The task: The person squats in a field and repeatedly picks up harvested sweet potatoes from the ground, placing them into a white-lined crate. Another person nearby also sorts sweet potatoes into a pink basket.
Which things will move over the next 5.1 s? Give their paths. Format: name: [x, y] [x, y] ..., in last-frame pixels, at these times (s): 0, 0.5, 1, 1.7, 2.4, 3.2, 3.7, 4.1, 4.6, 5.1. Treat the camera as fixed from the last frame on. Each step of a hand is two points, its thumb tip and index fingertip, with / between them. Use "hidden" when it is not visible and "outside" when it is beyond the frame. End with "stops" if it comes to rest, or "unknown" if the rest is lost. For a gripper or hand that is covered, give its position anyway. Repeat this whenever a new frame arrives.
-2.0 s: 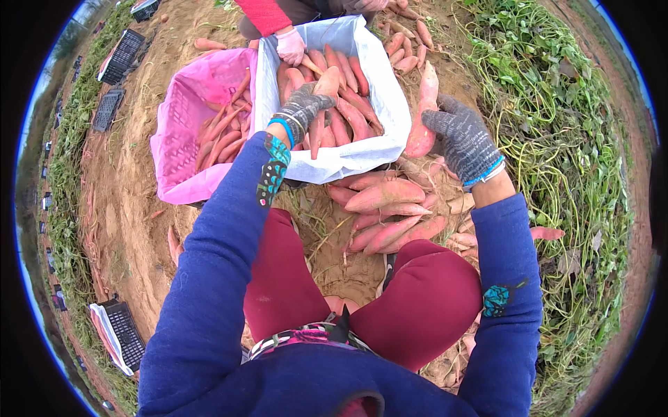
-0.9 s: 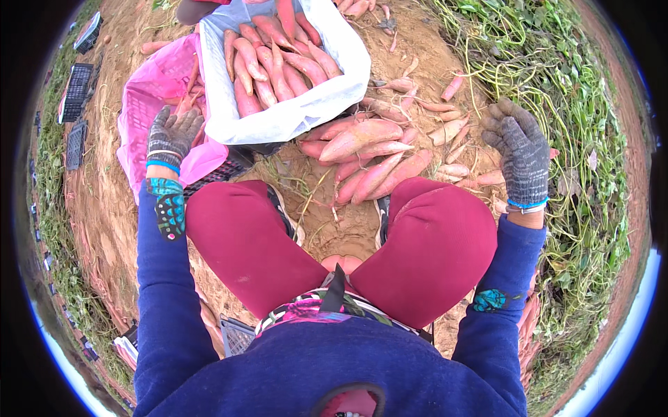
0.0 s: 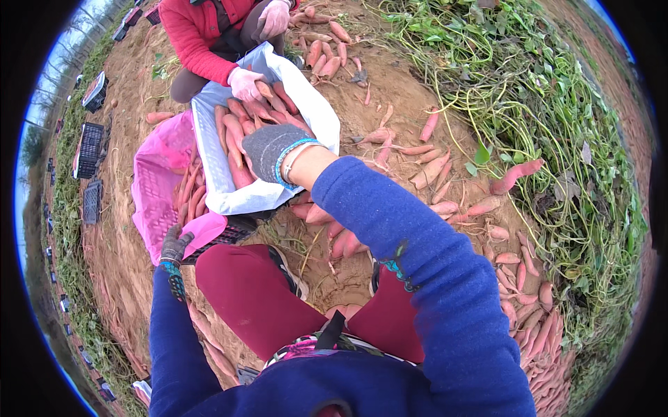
white-lined crate: [263, 130] [266, 132] [266, 135] [267, 143] [273, 151] [294, 162] [291, 131] [266, 88] [242, 141] [326, 192]
pink-lined crate: [175, 186] [173, 185] [175, 192] [178, 200] [180, 204] [188, 229] [173, 222] [131, 219] [94, 259] [126, 368]
left hand: [193, 235]/[180, 224] [203, 256]/[192, 237] [196, 267]/[191, 251] [203, 267]/[200, 253] [204, 255]/[205, 245] [204, 254]/[208, 242] [180, 240]/[183, 220] [127, 226]/[133, 206] [109, 307]/[112, 278] [169, 411]/[166, 382]
right hand: [254, 157]/[242, 124] [281, 175]/[277, 167] [275, 189]/[276, 185] [280, 191]/[284, 193] [292, 192]/[288, 186] [294, 188]/[295, 188] [271, 155]/[277, 152] [227, 105]/[236, 109] [254, 238]/[259, 228] [382, 324]/[385, 310]

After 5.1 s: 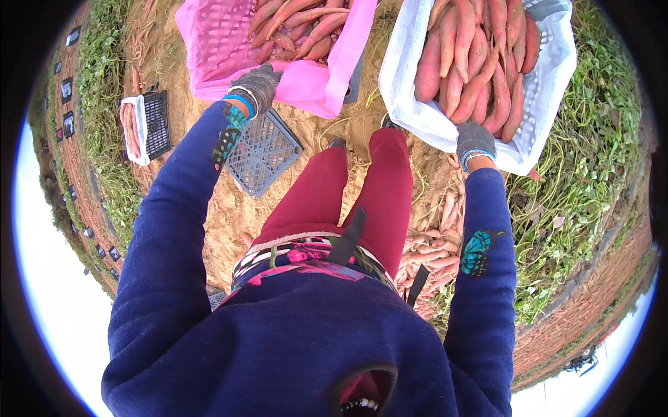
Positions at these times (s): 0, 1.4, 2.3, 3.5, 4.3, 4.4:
white-lined crate: [478, 71] [373, 165] [375, 205] [361, 230] [366, 231] [367, 230]
pink-lined crate: [277, 47] [251, 165] [298, 195] [290, 221] stops
left hand: [263, 99]/[282, 75] [261, 223]/[263, 208] [293, 237]/[296, 227] [300, 265]/[299, 256] [343, 286]/[343, 282] [344, 284]/[345, 280]
right hand: [464, 132]/[463, 130] [358, 227]/[360, 224] [361, 249]/[364, 246] [353, 260]/[355, 257] stops

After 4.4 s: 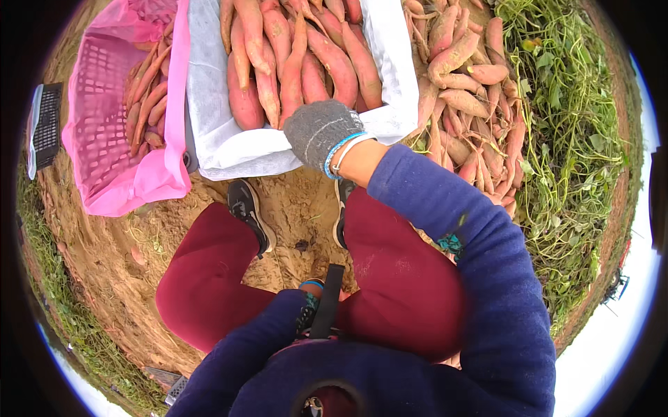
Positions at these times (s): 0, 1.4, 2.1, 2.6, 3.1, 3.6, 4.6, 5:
white-lined crate: [301, 73] [291, 37] stops
large long sweet potato: hidden [436, 119] [477, 112] [440, 157] [420, 120] stops
thick sweet potato: hidden [451, 58] [451, 58] [451, 58] [448, 66] [413, 61] [411, 159] [401, 134]
left hand: [334, 291]/[331, 285] [253, 139]/[251, 119] [248, 47]/[251, 37] [348, 152]/[357, 135] [333, 139]/[343, 113] [343, 126]/[351, 98] [468, 109]/[460, 105] [419, 27]/[433, 27]
right hand: [302, 139]/[306, 136] [415, 170]/[416, 154] [527, 149]/[514, 136] [502, 174]/[492, 171] [438, 79]/[445, 75] [422, 51]/[415, 50] [434, 208]/[460, 167] [402, 179]/[426, 137]

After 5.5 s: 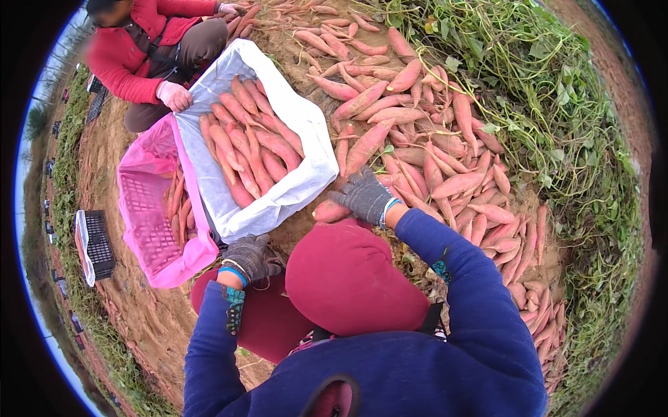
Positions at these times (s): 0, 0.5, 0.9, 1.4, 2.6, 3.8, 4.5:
thick sweet potato: [332, 211] [336, 194] stops
left hand: [278, 261]/[268, 238] [277, 228]/[272, 207] [281, 230]/[275, 213] [276, 224]/[272, 213] [281, 220]/[274, 217] [284, 218]/[280, 213] [281, 218]/[280, 209]
right hand: [349, 203]/[334, 190] [373, 198]/[372, 198] [402, 180]/[401, 179] [357, 92]/[356, 85] [309, 182]/[311, 163] [305, 184]/[308, 166] [303, 185]/[306, 171]

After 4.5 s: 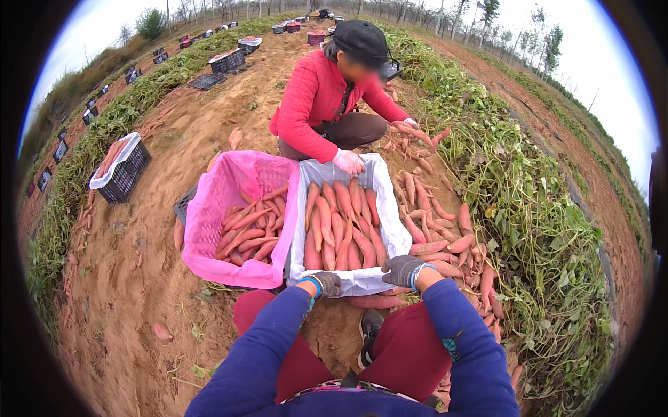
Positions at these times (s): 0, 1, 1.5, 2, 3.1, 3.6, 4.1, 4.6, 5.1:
pale pointed sweet potato: [446, 268] [446, 268] [446, 268] [446, 268] [446, 268] [446, 268] [449, 270] [470, 253] [352, 241]
left hand: [341, 294]/[339, 288] [341, 274]/[345, 267] [346, 279]/[347, 268] [352, 280]/[353, 271] [346, 283]/[347, 272] [353, 281]/[348, 272] [355, 284]/[351, 275] [368, 275]/[360, 260] [356, 250]/[353, 253]
right hand: [384, 278]/[386, 272] [411, 298]/[414, 298] [411, 253]/[411, 250] [426, 232]/[430, 225] [408, 235]/[407, 231] [394, 320]/[395, 317] [427, 265]/[431, 264] [492, 242]/[490, 240] [387, 246]/[387, 235]

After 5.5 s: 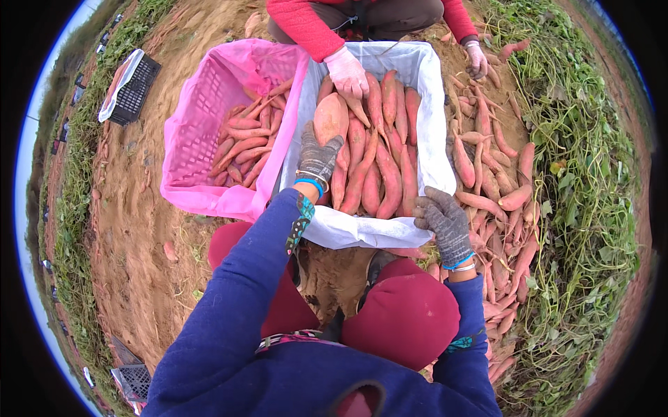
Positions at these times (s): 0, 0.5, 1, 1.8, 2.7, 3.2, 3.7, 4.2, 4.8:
pale pointed sweet potato: [330, 120] [321, 105] [324, 88] [407, 97] stops
plump pink sweet potato: [462, 162] [462, 162] [462, 162] [462, 162] [457, 155] [462, 142] [379, 182] [378, 186] [381, 175]
smooth pink sweet potato: [516, 197] [516, 197] [516, 197] [516, 197] [516, 197] [516, 197] [516, 197] [524, 193] [486, 207]
left hand: [335, 138]/[316, 119] [319, 141]/[320, 116] [324, 113]/[314, 90] [406, 137]/[408, 113] [345, 179]/[344, 163] [339, 179]/[335, 156] [374, 196]/[372, 159] [368, 208]/[378, 176] [379, 203]/[383, 180]
right hand: [428, 206]/[427, 192] [429, 205]/[427, 193] [426, 203]/[425, 193] [425, 204]/[421, 192] [458, 158]/[465, 155] [476, 130]/[482, 112] [433, 193]/[441, 171] [495, 198]/[504, 193] [495, 249]/[491, 228]

